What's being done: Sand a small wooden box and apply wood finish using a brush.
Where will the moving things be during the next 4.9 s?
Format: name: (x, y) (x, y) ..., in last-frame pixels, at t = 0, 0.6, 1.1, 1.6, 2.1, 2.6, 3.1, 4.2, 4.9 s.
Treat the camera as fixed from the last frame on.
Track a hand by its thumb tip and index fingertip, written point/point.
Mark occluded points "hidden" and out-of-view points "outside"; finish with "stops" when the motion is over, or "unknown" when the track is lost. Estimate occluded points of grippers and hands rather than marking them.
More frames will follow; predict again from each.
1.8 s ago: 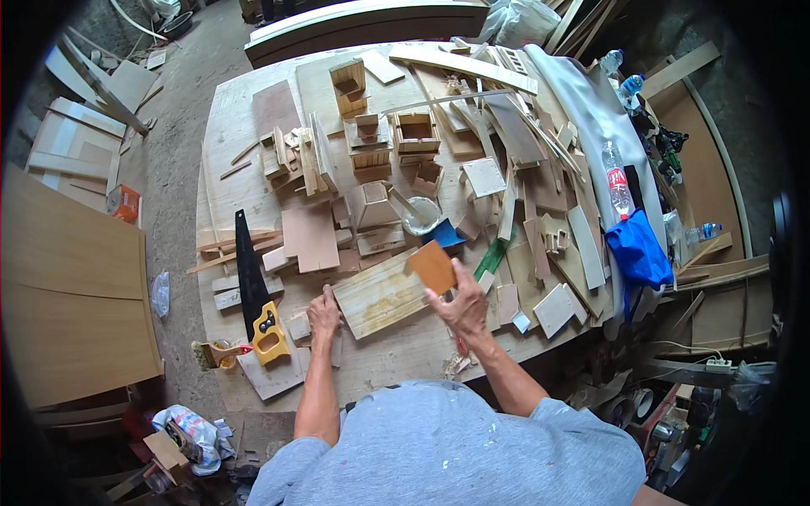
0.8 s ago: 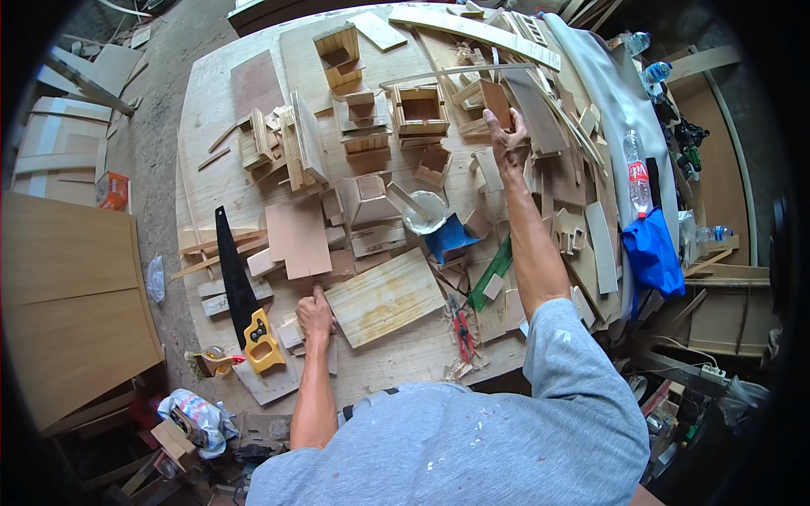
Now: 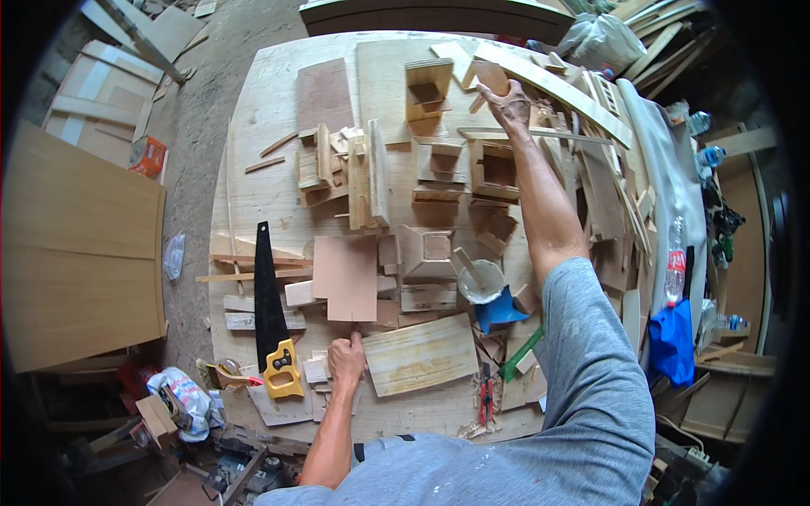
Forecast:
left hand: (355, 329)/(362, 358) (357, 327)/(362, 354) (356, 318)/(359, 340) (356, 382)/(337, 357) (352, 417)/(348, 404) (409, 418)/(440, 405) (400, 448)/(427, 409) (430, 458)/(435, 400) (452, 414)/(457, 369)
right hand: (476, 87)/(504, 84) (489, 86)/(528, 83) (471, 403)/(482, 388) (464, 362)/(479, 343) (437, 391)/(451, 370) (404, 428)/(411, 388) (478, 392)/(498, 358) (452, 411)/(446, 406) (455, 431)/(442, 393)

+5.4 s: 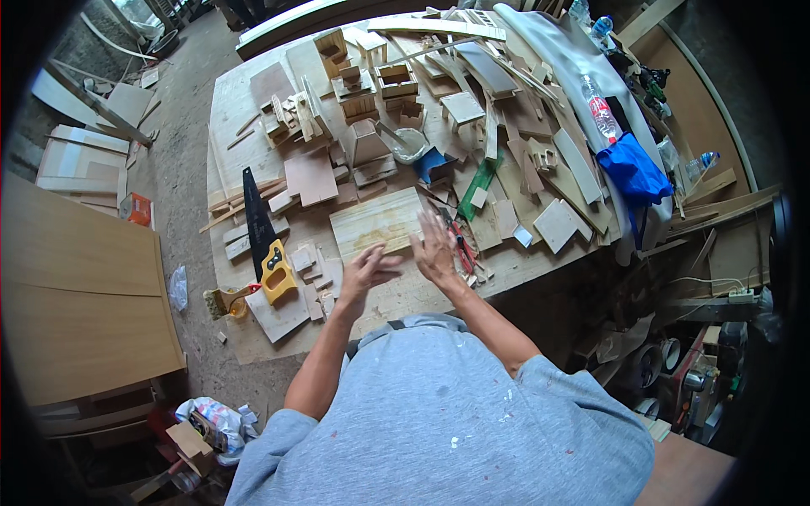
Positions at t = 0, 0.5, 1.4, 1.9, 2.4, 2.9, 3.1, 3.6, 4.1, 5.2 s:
small pale wooden box with legs: (462, 110) (462, 110) (483, 117) (452, 162) (400, 214) (390, 219) (399, 218) (404, 233) (406, 233) (402, 267)
left hand: (373, 247)/(385, 242) (329, 286)/(318, 271) (346, 315)/(337, 308) (400, 217)/(377, 180) (382, 219)/(379, 211) (388, 243)/(372, 216) (395, 251)/(377, 220) (393, 245)/(372, 218) (402, 263)/(368, 213) (397, 295)/(376, 250)
right hand: (409, 238)/(421, 211) (419, 248)/(425, 229) (473, 110)/(475, 112) (487, 147)/(450, 155) (438, 205)/(412, 211) (420, 225)/(411, 214) (421, 231)/(415, 213) (436, 223)/(423, 199) (438, 224)/(421, 208) (452, 249)/(459, 236)

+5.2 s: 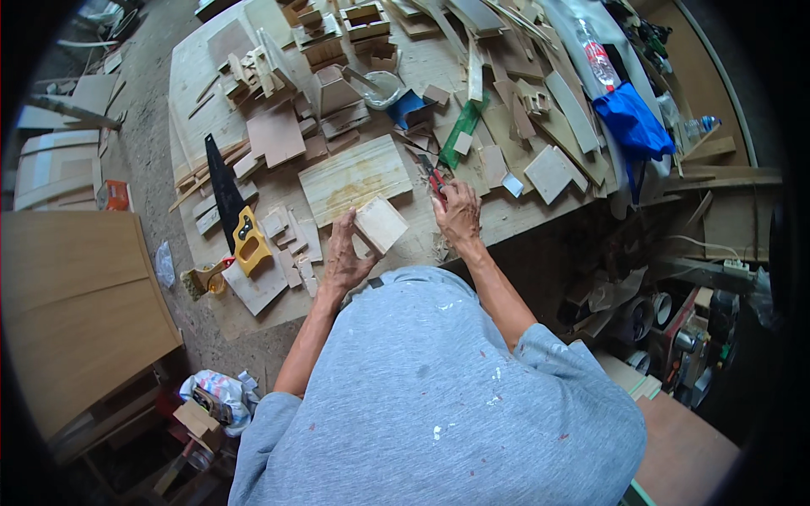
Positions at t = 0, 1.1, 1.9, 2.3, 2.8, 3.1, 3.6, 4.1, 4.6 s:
small pale wooden box with legs: (380, 224) (378, 232) (374, 235) (380, 223) (381, 228) (383, 230) (373, 236) (366, 243) (356, 240)
blue-backed sandpaper: (406, 109) (388, 206) (372, 214) (393, 210) (409, 223) (417, 225) (388, 214) (383, 207) (383, 230)
left hand: (378, 253)/(351, 207) (388, 253)/(361, 209) (387, 248)/(364, 202) (387, 251)/(362, 204) (384, 252)/(361, 206) (381, 254)/(358, 210) (382, 254)/(360, 209) (367, 262)/(334, 221) (368, 258)/(341, 225)
right hand: (435, 200)/(442, 185) (397, 232)/(383, 209) (387, 230)/(377, 208) (404, 239)/(394, 216) (416, 251)/(403, 230) (418, 244)/(407, 224) (401, 237)/(388, 219) (399, 235)/(378, 214) (388, 262)/(373, 242)

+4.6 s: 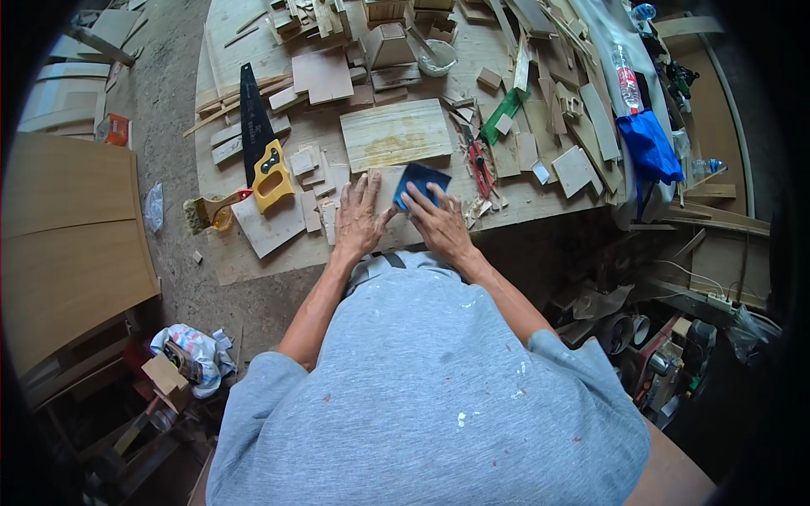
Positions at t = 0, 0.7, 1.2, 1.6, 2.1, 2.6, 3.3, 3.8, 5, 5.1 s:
small pale wooden box with legs: (387, 194) (399, 187) (396, 186) (404, 191) (395, 190) (391, 190) (399, 189) stops
blue-backed sandpaper: (421, 186) (444, 172) (425, 166) (452, 164) (426, 190) (412, 166) (461, 170) (460, 170) (464, 176) (464, 176)
left hand: (396, 214)/(375, 175) (399, 208)/(404, 174) (396, 207)/(408, 180) (388, 210)/(415, 194) (399, 217)/(401, 193) (401, 215)/(404, 189) (397, 218)/(387, 172) (392, 220)/(398, 191) stops
right hand: (416, 221)/(407, 197) (441, 181)/(432, 181) (423, 186)/(417, 196) (452, 180)/(446, 180) (426, 202)/(420, 206) (417, 189)/(414, 183) (443, 205)/(437, 178) (441, 204)/(438, 181) (469, 171)/(476, 174) (475, 158)/(482, 156)

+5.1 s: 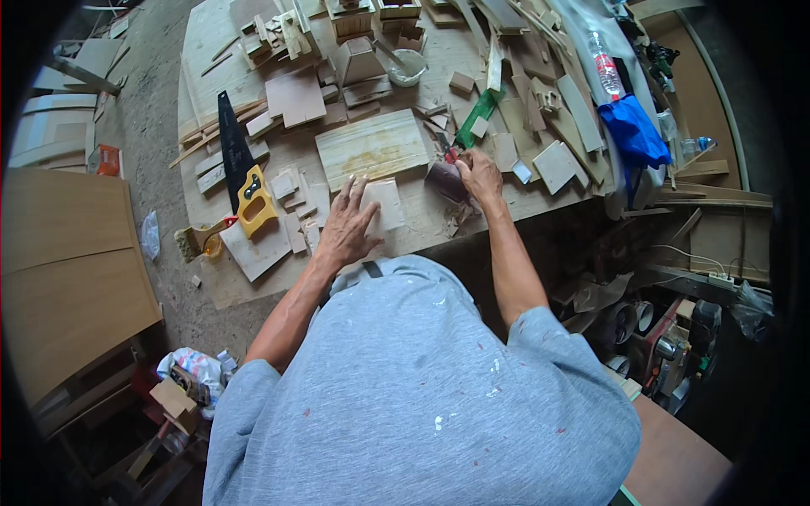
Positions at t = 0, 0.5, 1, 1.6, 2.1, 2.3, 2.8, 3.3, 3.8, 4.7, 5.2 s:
small pale wooden box with legs: (381, 205) (377, 205) (384, 221) (359, 229) (348, 220) (348, 220) (365, 221) stops
blue-backed sandpaper: (445, 182) (445, 182) (424, 231) (451, 177) (464, 176) stops
red utility knife: (452, 157) (463, 143) (460, 221) (453, 176) (443, 232) (438, 243) (419, 240) (399, 248) (399, 247) (401, 239) (385, 237)
left hand: (378, 238)/(376, 204) (389, 224)/(372, 194) (412, 242)/(394, 211) (369, 253)/(382, 192) (353, 226)/(364, 181) (359, 209)/(351, 177) (385, 236)/(341, 184) (374, 242)/(353, 188) (378, 243)/(354, 188) (366, 248)/(352, 191) (372, 246)/(356, 189)
right hand: (455, 163)/(462, 160) (466, 141)/(467, 136) (456, 215)/(455, 211) (438, 186)/(451, 173) (439, 248)/(435, 229) (433, 257)/(428, 251) (423, 243)/(416, 255) (402, 253)/(403, 256) (406, 251)/(404, 257) (406, 245)/(403, 256) (385, 241)/(387, 255)

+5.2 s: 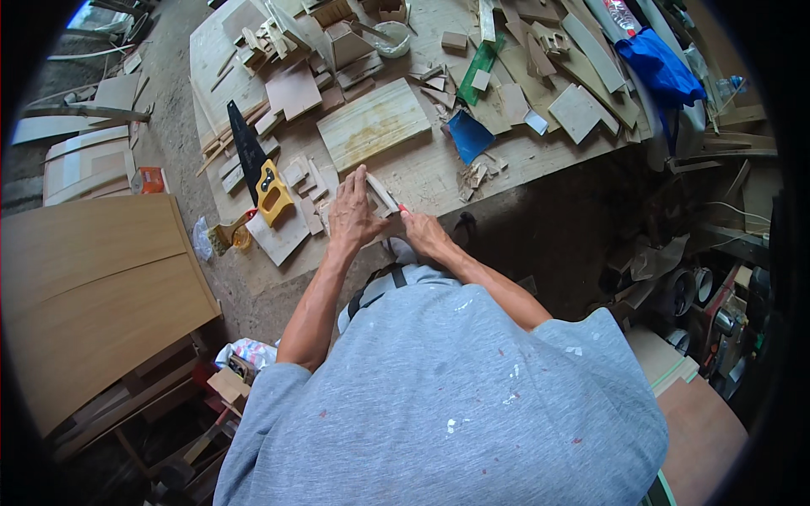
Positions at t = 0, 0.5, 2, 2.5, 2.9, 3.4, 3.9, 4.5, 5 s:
small pale wooden box with legs: (378, 195) (377, 195) (376, 196) (375, 195) (375, 196) (388, 198) (394, 186) (392, 179) (392, 179)
red utility knife: (402, 209) (401, 205) (393, 187) (390, 182) (416, 174) (415, 179) (425, 177) (507, 120) hidden
left hand: (386, 218)/(361, 165) (386, 222)/(359, 167) (382, 222)/(359, 170) (383, 221)/(359, 169) (373, 236)/(338, 169) (382, 232)/(352, 165) (379, 215)/(370, 177) (346, 215)/(339, 196) (308, 260)/(300, 258)
right hand: (404, 212)/(410, 226) (404, 209)/(411, 223) (395, 193)/(393, 181) (395, 190)/(393, 176) (418, 163)/(398, 167) (414, 188)/(408, 165) (419, 174)/(417, 164) (494, 123)/(489, 127) (497, 110)/(509, 95)

